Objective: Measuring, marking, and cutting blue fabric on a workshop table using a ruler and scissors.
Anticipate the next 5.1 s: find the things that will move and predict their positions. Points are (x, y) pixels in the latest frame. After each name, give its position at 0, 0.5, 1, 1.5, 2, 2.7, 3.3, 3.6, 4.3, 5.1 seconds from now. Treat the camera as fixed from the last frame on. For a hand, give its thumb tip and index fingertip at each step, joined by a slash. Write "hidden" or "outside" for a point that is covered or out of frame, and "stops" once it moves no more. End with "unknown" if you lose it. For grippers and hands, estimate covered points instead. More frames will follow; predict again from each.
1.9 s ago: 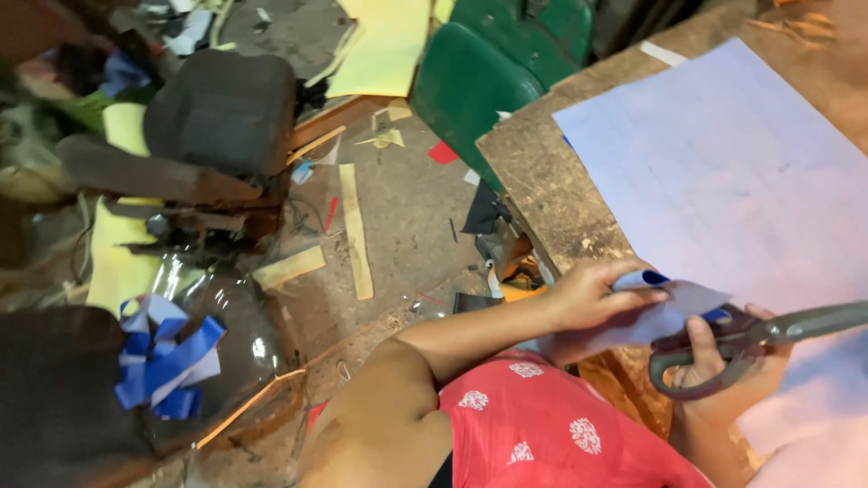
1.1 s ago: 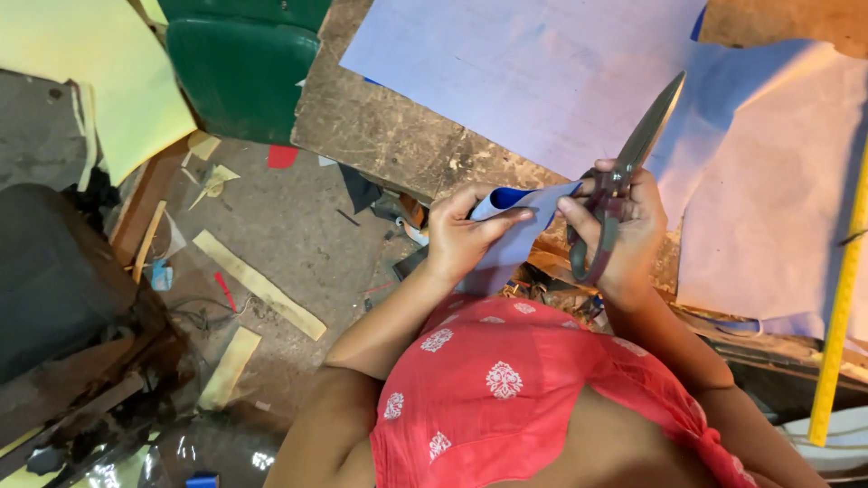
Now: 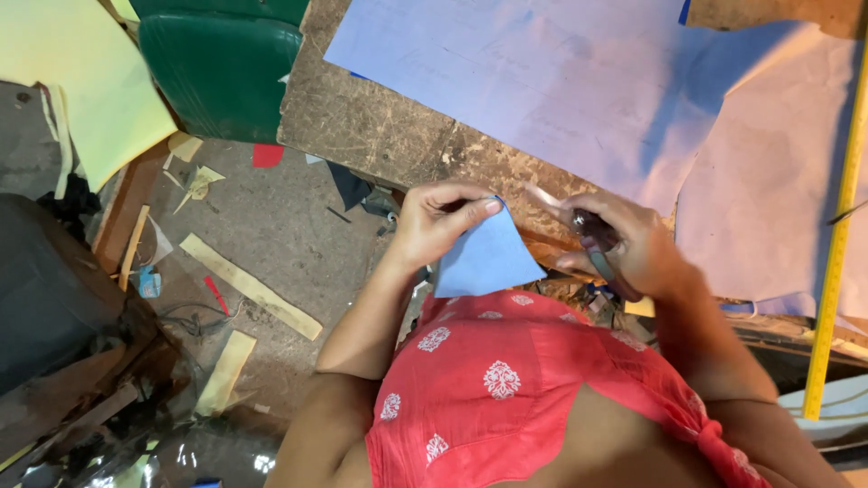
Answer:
large scissors with dark handles: (587, 228) (584, 234) (768, 149) (728, 159) (665, 69) (609, 152) (649, 208) (642, 193) (630, 183) (623, 171)
folded blue fabric strip: (486, 258) (501, 275) (609, 227) (527, 164) (565, 5) (517, 52) (537, 83) (537, 84) (537, 85) (534, 78)
left hand: (497, 205)/(492, 194) (518, 225)/(518, 218) (573, 262)/(575, 215) (410, 149)/(417, 123) unknown
right hand: (552, 253)/(565, 201) (558, 246)/(563, 212) (703, 194)/(718, 151) (713, 178)/(703, 159) (652, 75)/(668, 51) (607, 157)/(612, 137) (640, 208)/(639, 220) (630, 191)/(631, 210) (616, 179)/(617, 196) (610, 167)/(610, 187)

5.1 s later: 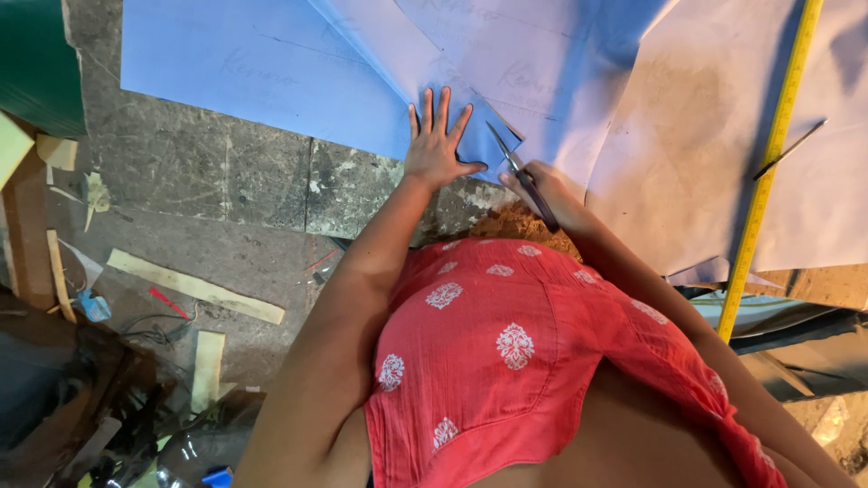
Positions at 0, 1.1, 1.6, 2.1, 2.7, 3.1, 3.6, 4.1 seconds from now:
large scissors with dark handles: (521, 174) (501, 142) (491, 126) (539, 187) (532, 191) (536, 193) (524, 184) (525, 185)
left hand: (487, 168)/(471, 103) (489, 167)/(455, 96) (487, 171)/(452, 100) (484, 160)/(462, 105) (490, 145)/(480, 135) (498, 156)/(470, 100) (484, 157)/(476, 108) (486, 158)/(464, 101)
right hand: (502, 178)/(512, 188) (478, 144)/(495, 150) (465, 133)/(488, 132) (525, 197)/(532, 201) (520, 202)/(545, 226) (520, 203)/(536, 225) (508, 192)/(524, 208) (507, 189)/(519, 198)

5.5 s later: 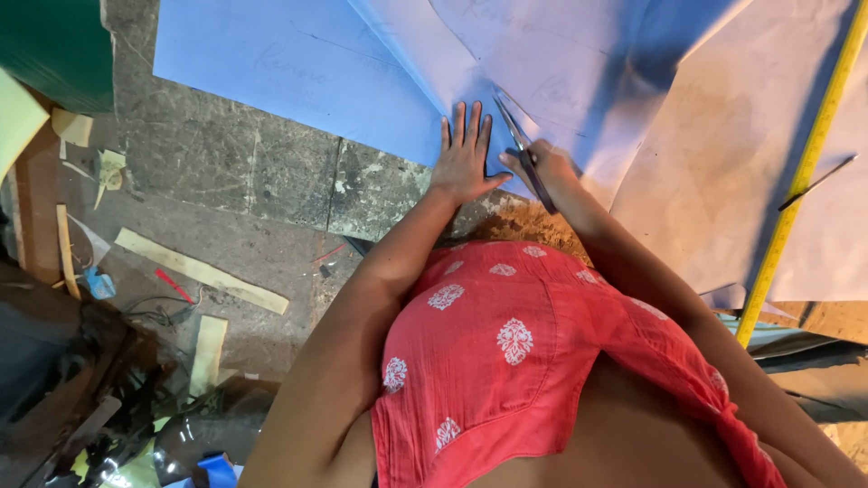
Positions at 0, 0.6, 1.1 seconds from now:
large scissors with dark handles: (523, 150) (513, 138) (503, 123)
right hand: (502, 158)/(523, 160) (491, 140)/(508, 146) (481, 123)/(505, 134)

